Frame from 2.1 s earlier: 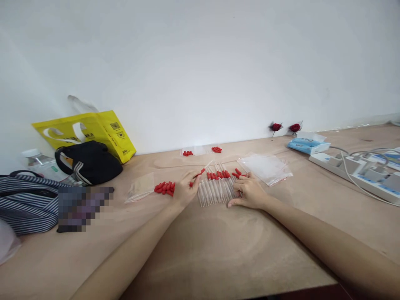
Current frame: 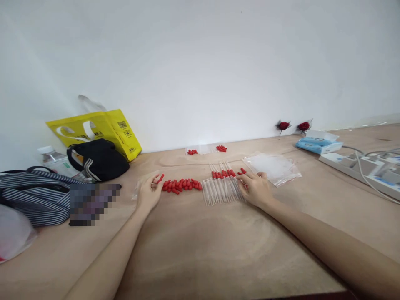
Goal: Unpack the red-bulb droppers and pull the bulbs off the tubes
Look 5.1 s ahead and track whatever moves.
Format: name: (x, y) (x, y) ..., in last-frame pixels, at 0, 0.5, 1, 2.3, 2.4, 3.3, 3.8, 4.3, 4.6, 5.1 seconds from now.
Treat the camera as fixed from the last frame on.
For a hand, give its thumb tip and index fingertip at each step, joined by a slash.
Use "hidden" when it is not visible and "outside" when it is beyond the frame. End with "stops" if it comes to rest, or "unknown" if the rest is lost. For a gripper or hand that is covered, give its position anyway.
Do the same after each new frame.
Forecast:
red rubber dropper bulb: (161, 178) (170, 180) hidden hidden hidden hidden hidden hidden hidden hidden
clear dropper tube: (238, 182) (235, 189) hidden hidden hidden hidden hidden hidden hidden hidden
red rubber dropper bulb: (233, 173) (233, 173) (234, 174) (220, 202) (217, 204) (251, 164) (247, 167) hidden hidden hidden
clear dropper tube: hidden hidden hidden (211, 204) (210, 205) (198, 180) (203, 187) hidden hidden hidden
red rubber dropper bulb: hidden hidden hidden (234, 174) (234, 174) (234, 174) (234, 174) (234, 174) (236, 166) (232, 177)
left hand: (163, 181)/(161, 175) (172, 182)/(170, 180) (165, 178)/(166, 181) (209, 206)/(210, 206) (209, 206)/(208, 207) (197, 185)/(200, 186) (204, 186)/(204, 183) (204, 209)/(202, 191) (204, 205)/(203, 190) (202, 197)/(201, 183)
right hand: (241, 181)/(237, 180) (233, 187)/(232, 186) (234, 170)/(238, 174) (222, 203)/(220, 202) (223, 204)/(218, 203) (246, 167)/(250, 169) (242, 167)/(245, 172) (234, 171)/(237, 172) (233, 171)/(235, 173) (233, 178)/(228, 169)

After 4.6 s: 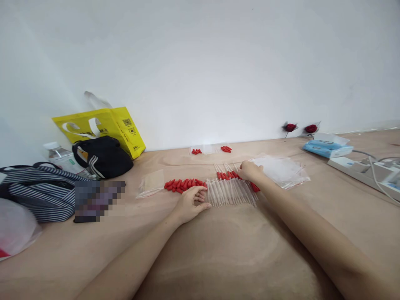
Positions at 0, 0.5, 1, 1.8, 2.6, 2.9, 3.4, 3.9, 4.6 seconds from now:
red rubber dropper bulb: (241, 167) (239, 178) (228, 206) (228, 212) (249, 165) (247, 167) hidden hidden hidden
clear dropper tube: hidden (226, 176) (222, 206) (221, 213) (208, 176) (211, 182) hidden hidden hidden
red rubber dropper bulb: hidden hidden (236, 174) (236, 174) (236, 174) (236, 174) (236, 174) (238, 166) (231, 209)
clear dropper tube: hidden hidden hidden hidden hidden hidden hidden (232, 160) (222, 210)
left hand: (210, 205)/(208, 191) (208, 197)/(207, 183) (221, 206)/(222, 206) (218, 210)/(215, 212) (211, 179)/(210, 174) (213, 183)/(213, 179) (210, 191)/(210, 188) (208, 206)/(201, 206) (218, 211)/(218, 205)
right hand: (239, 172)/(240, 174) (240, 179)/(235, 170) (235, 205)/(225, 199) (236, 211)/(237, 215) (246, 164)/(247, 168) (242, 170)/(245, 171) (235, 171)/(238, 174) (239, 168)/(241, 170) (235, 211)/(238, 214)

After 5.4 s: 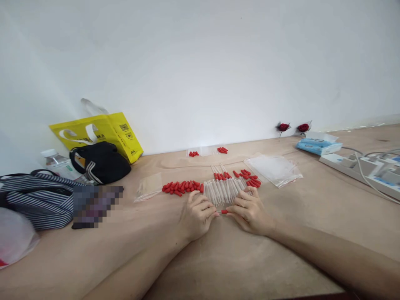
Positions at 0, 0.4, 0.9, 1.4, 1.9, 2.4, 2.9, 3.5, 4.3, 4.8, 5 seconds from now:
red rubber dropper bulb: (225, 212) (229, 209) (246, 173) (241, 168) hidden hidden hidden hidden hidden hidden hidden
clear dropper tube: (219, 212) (219, 210) (204, 179) (212, 179) hidden hidden hidden hidden hidden hidden hidden
red rubber dropper bulb: (228, 176) (228, 176) (228, 176) (228, 176) (228, 176) (227, 175) (226, 175) (232, 208) (228, 210) (244, 202) (241, 194)
clear dropper tube: hidden hidden hidden hidden hidden hidden (222, 167) (221, 208) (222, 211) (209, 206) (208, 197)
left hand: (218, 212)/(216, 215) (212, 209)/(211, 212) (207, 181)/(208, 187) (218, 185)/(216, 182) (213, 189)/(210, 185) (212, 210)/(206, 194) (217, 211)/(217, 191) (218, 206)/(216, 193) (222, 212)/(223, 213) (207, 206)/(210, 208) (203, 198)/(207, 198)
right hand: (229, 213)/(228, 213) (234, 210)/(233, 212) (240, 173)/(241, 175) (236, 168)/(240, 171) (226, 173)/(230, 174) (224, 175)/(228, 173) (226, 170)/(229, 174) (235, 209)/(240, 210) (230, 212)/(229, 209) (245, 202)/(242, 201) (244, 196)/(240, 192)

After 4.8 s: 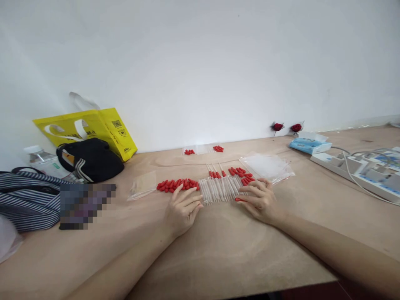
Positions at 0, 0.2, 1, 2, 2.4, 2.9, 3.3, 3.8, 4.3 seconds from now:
red rubber dropper bulb: (239, 200) (236, 192) (243, 166) hidden hidden hidden hidden hidden hidden
clear dropper tube: (204, 204) (203, 196) (220, 170) hidden hidden hidden hidden hidden hidden
red rubber dropper bulb: (224, 173) (224, 173) (224, 173) (223, 175) (223, 175) (206, 193) (208, 198) (210, 203) (195, 197)
clear dropper tube: hidden hidden hidden hidden (220, 159) (218, 187) (217, 199) (217, 202) (233, 195)
left hand: (201, 205)/(204, 206) (198, 197)/(202, 197) (220, 178)/(221, 177) (204, 193)/(206, 192) (212, 194)/(209, 185) (209, 195)/(208, 193) (209, 200)/(209, 198) (211, 204)/(208, 206) (197, 199)/(197, 203)
right hand: (239, 200)/(236, 199) (238, 194)/(234, 190) (236, 169)/(240, 170) (221, 173)/(225, 173) (221, 172)/(223, 181) (226, 186)/(228, 176) (220, 202)/(217, 196) (225, 202)/(221, 201) (234, 195)/(229, 194)

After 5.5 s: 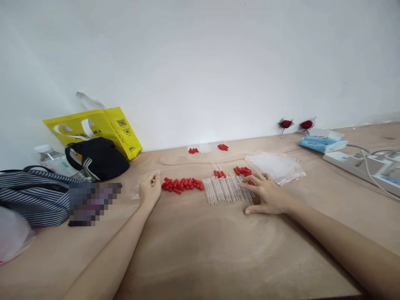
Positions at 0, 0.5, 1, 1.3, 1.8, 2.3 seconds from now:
red rubber dropper bulb: (216, 173) (216, 173) (209, 174) (204, 175) (213, 198) (217, 203)
clear dropper tube: hidden hidden hidden (199, 175) (223, 195) (224, 201)
left hand: (160, 173)/(162, 175) (215, 170)/(209, 175) unknown
right hand: (247, 212)/(238, 187) (244, 203)/(237, 185) (250, 175)/(249, 185) (246, 180)/(242, 175) (229, 200)/(226, 188) (228, 202)/(226, 202)

